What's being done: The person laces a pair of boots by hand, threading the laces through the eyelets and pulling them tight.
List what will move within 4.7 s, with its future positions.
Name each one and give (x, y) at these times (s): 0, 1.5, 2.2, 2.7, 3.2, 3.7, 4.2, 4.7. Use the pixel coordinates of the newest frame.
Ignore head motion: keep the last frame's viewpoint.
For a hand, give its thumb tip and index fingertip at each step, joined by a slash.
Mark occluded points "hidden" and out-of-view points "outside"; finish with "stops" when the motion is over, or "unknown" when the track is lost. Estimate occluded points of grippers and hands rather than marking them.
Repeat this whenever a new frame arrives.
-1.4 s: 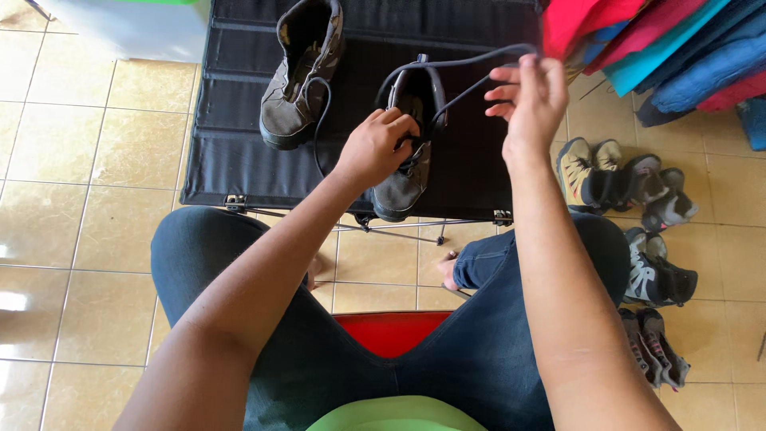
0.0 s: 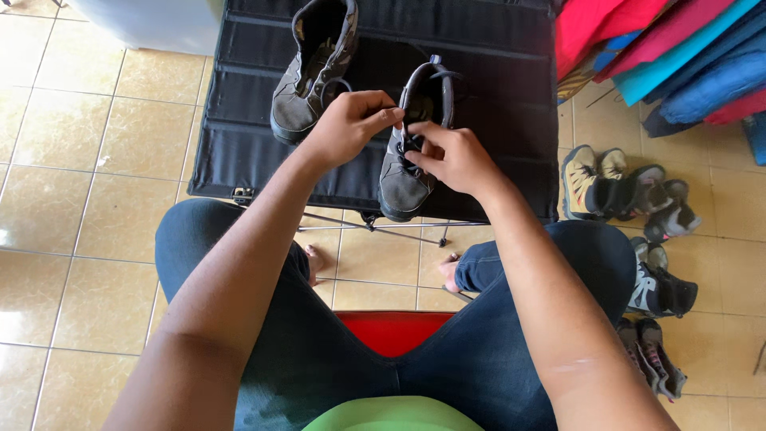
dark shoelace: (407, 141) (370, 154) (380, 180) (383, 184) (391, 184) (391, 183) (391, 184) (405, 169)
left hand: (399, 112)/(401, 123) (380, 98)/(387, 99) (385, 127)/(385, 124) (390, 132)/(390, 130) (397, 135)/(397, 133) (402, 142)/(398, 127) (398, 142)/(390, 124) (395, 135)/(397, 123)
right hand: (412, 156)/(407, 133) (379, 179)/(380, 180) (408, 138)/(402, 143) (407, 140)/(401, 146) (413, 139)/(402, 145) (413, 144)/(407, 139) (413, 144)/(407, 143) (438, 130)/(438, 138)

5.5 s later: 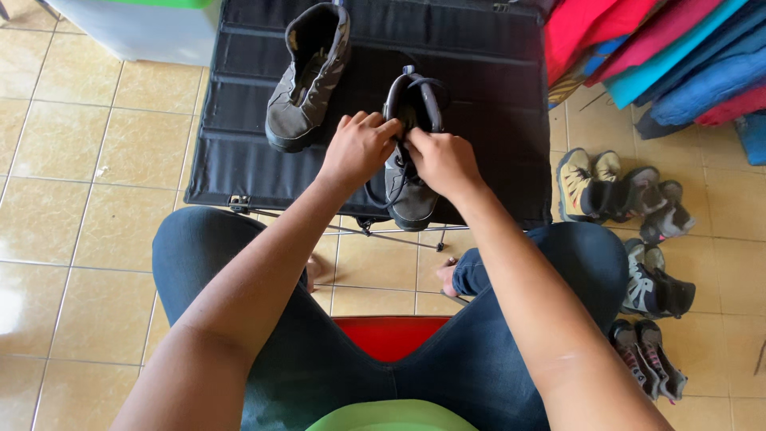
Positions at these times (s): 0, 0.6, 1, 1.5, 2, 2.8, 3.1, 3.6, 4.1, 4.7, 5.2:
dark shoelace: (402, 170) (413, 159) (417, 149) (414, 159) (411, 161) (406, 131) (405, 110) (394, 133) (362, 86) (378, 121) (401, 153)
left hand: (389, 144)/(396, 131) (389, 141)/(393, 132) (386, 135)/(388, 129) (401, 149)/(404, 128) (411, 154)/(402, 143) (401, 114)/(401, 112) (389, 103)/(386, 103) (361, 101)/(363, 96) (312, 63)/(311, 61) (346, 88)/(339, 93) (386, 131)/(397, 115)
right hand: (409, 145)/(414, 148) (434, 135)/(438, 133) (454, 131)/(457, 131) (440, 141)/(443, 130) (432, 145)/(426, 113) (421, 152)/(426, 143) (427, 139)/(427, 138) (422, 151)/(420, 145) (427, 155)/(424, 129) (428, 122)/(426, 109) (416, 151)/(427, 146)

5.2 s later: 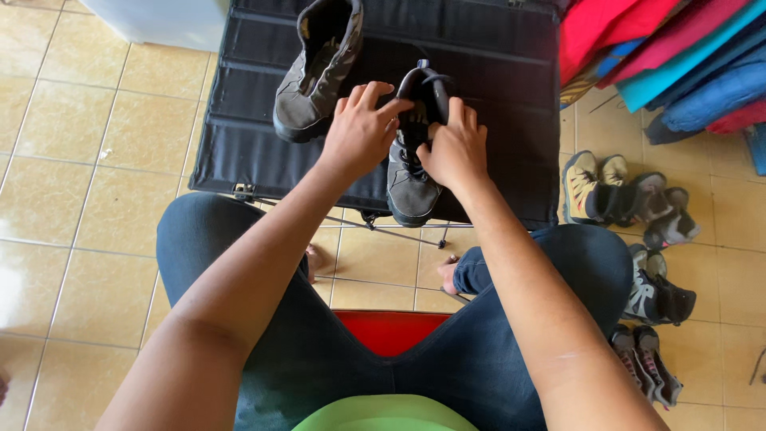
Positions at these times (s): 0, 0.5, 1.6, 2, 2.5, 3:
dark shoelace: (409, 148) (416, 151) (416, 147) (421, 148) (420, 140) (410, 125)
left hand: (395, 125)/(406, 109) (404, 137)/(410, 116) (415, 118)/(416, 110) (420, 107)/(413, 105) (424, 104)/(412, 79) (429, 196)/(390, 160)
right hand: (424, 147)/(435, 142) (429, 123)/(442, 126) (428, 108)/(433, 116) (441, 98)/(446, 117) (432, 101)/(440, 102) (423, 169)/(419, 155)

